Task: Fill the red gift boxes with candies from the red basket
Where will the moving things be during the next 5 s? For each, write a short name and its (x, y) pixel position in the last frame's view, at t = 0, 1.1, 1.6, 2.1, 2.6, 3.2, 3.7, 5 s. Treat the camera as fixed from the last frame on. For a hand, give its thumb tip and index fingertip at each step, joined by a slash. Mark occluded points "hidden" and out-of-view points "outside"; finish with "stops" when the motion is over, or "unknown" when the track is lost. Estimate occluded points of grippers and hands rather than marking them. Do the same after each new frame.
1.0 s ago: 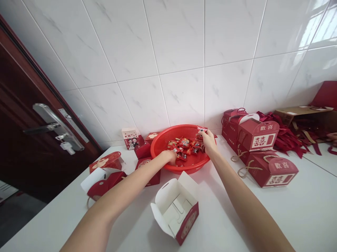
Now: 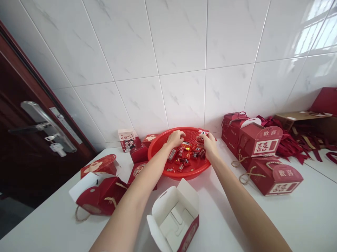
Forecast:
red gift box with fold-over flaps: (175, 220) (175, 220) (175, 220) (175, 220) (175, 220) (175, 220) (177, 227) (183, 232)
bunch of red and white wrapped candies: (203, 135) (203, 135) (200, 133) (186, 136) (176, 168) (176, 182) (171, 222) hidden
dark red wrapped candies: hidden (190, 142) (185, 134) (172, 142) (163, 179) (172, 231) (172, 231) hidden
left hand: (181, 139)/(185, 136) (192, 148)/(191, 145) (186, 137)/(188, 134) (179, 150)/(177, 135) (184, 196)/(182, 175) (159, 227)/(159, 220) (153, 233)/(168, 200) (176, 228)/(174, 213)
right hand: (200, 135)/(201, 135) (201, 133)/(201, 133) (197, 132)/(198, 133) (184, 135)/(179, 133) (170, 180)/(173, 181) (170, 196)/(185, 195) (172, 204)/(164, 201) (184, 221)/(185, 201)

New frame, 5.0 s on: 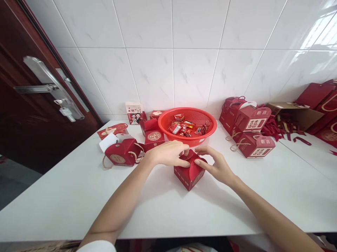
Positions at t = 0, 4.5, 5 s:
red gift box with tan rope handles: (122, 151) (131, 148) (130, 146)
left hand: (188, 166)/(185, 160) (119, 153)/(131, 138) (110, 139)/(111, 147)
right hand: (195, 160)/(194, 152) (202, 187)/(194, 188) (203, 175)/(196, 175)

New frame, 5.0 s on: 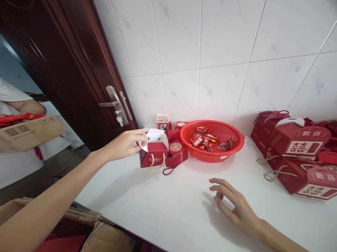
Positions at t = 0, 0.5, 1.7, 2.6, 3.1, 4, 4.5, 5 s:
red gift box with tan rope handles: (154, 150) (208, 175) (214, 184) (206, 180) stops
crimson ribbon: (38, 153) (38, 153) (38, 153) hidden hidden hidden (301, 106) (318, 154)
left hand: (141, 143)/(140, 149) (196, 170)/(197, 178) (211, 182)/(210, 168) (201, 147)/(200, 150) (203, 148)/(205, 148) (207, 135)/(209, 135) (209, 130)/(211, 126) (205, 138)/(207, 137)
right hand: (219, 195)/(211, 193) (216, 174)/(208, 169) (228, 200)/(215, 167) (227, 133)/(224, 134) (221, 132)/(219, 132) (218, 135)/(216, 130) outside (302, 130)/(312, 131)

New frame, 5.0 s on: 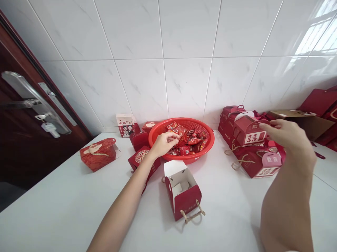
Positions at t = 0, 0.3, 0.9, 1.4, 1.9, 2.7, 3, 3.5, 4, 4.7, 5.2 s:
handful of red candy packets: hidden hidden hidden hidden hidden hidden (190, 131) (194, 127) (184, 129) (191, 122) (175, 166)
left hand: (178, 141)/(180, 139) (178, 146)/(180, 143) (177, 157)/(176, 149) (179, 141)/(180, 141) (179, 132)/(182, 133) (185, 132)/(189, 130) (171, 128)/(175, 127) (171, 147)/(176, 142) (178, 132)/(176, 123) (178, 135)/(178, 134) (171, 178)/(166, 177)
right hand: (258, 124)/(263, 124) (264, 120)/(264, 119) (189, 140)/(187, 142) (186, 145)/(181, 138) (185, 138)/(187, 136) (179, 140)/(182, 137) (187, 129)/(191, 131) (190, 126)/(195, 130) (184, 132)/(187, 133) (192, 127)/(191, 126) (184, 163)/(178, 164)

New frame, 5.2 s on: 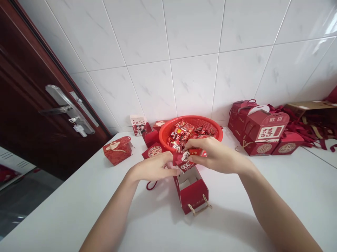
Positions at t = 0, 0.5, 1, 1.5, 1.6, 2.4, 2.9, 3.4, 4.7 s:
red gift box with tan rope handles: (192, 190) (192, 190) (192, 190) (195, 198) (196, 198) (204, 192) (203, 188) (203, 183) (202, 189)
handful of red candy packets: (184, 160) (180, 169) (186, 181) (191, 193) (191, 193) hidden hidden hidden hidden
left hand: (181, 171)/(176, 170) (173, 180)/(182, 174) (172, 182)/(188, 175) (174, 189)/(188, 170) (175, 189)/(188, 169) (196, 196)/(206, 186) (206, 189)/(208, 185) (207, 182)/(203, 177) (189, 161)/(194, 148)
right hand: (191, 156)/(186, 157) (187, 167)/(184, 172) (191, 171)/(186, 178) (197, 201)/(199, 185) (202, 203)/(206, 187) (211, 164)/(202, 163) (211, 169)/(206, 168) (211, 168)/(210, 170) (209, 161)/(211, 157)

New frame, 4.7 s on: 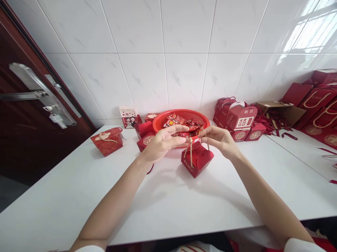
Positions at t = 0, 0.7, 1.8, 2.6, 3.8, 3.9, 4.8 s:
red gift box with tan rope handles: (196, 159) (196, 159) (199, 158) (201, 160) (247, 143) (243, 141) (242, 141)
left hand: (187, 138)/(189, 130) (199, 159)/(194, 140) (199, 160)/(197, 136) (195, 153)/(195, 153) (179, 132)/(179, 132) (172, 127)/(172, 126) (145, 116)/(143, 116)
right hand: (201, 139)/(202, 138) (191, 139)/(198, 143) (197, 141)/(200, 135) (200, 138)/(201, 137) (252, 124)/(255, 123) (251, 124)/(253, 123) (251, 125)/(250, 123)

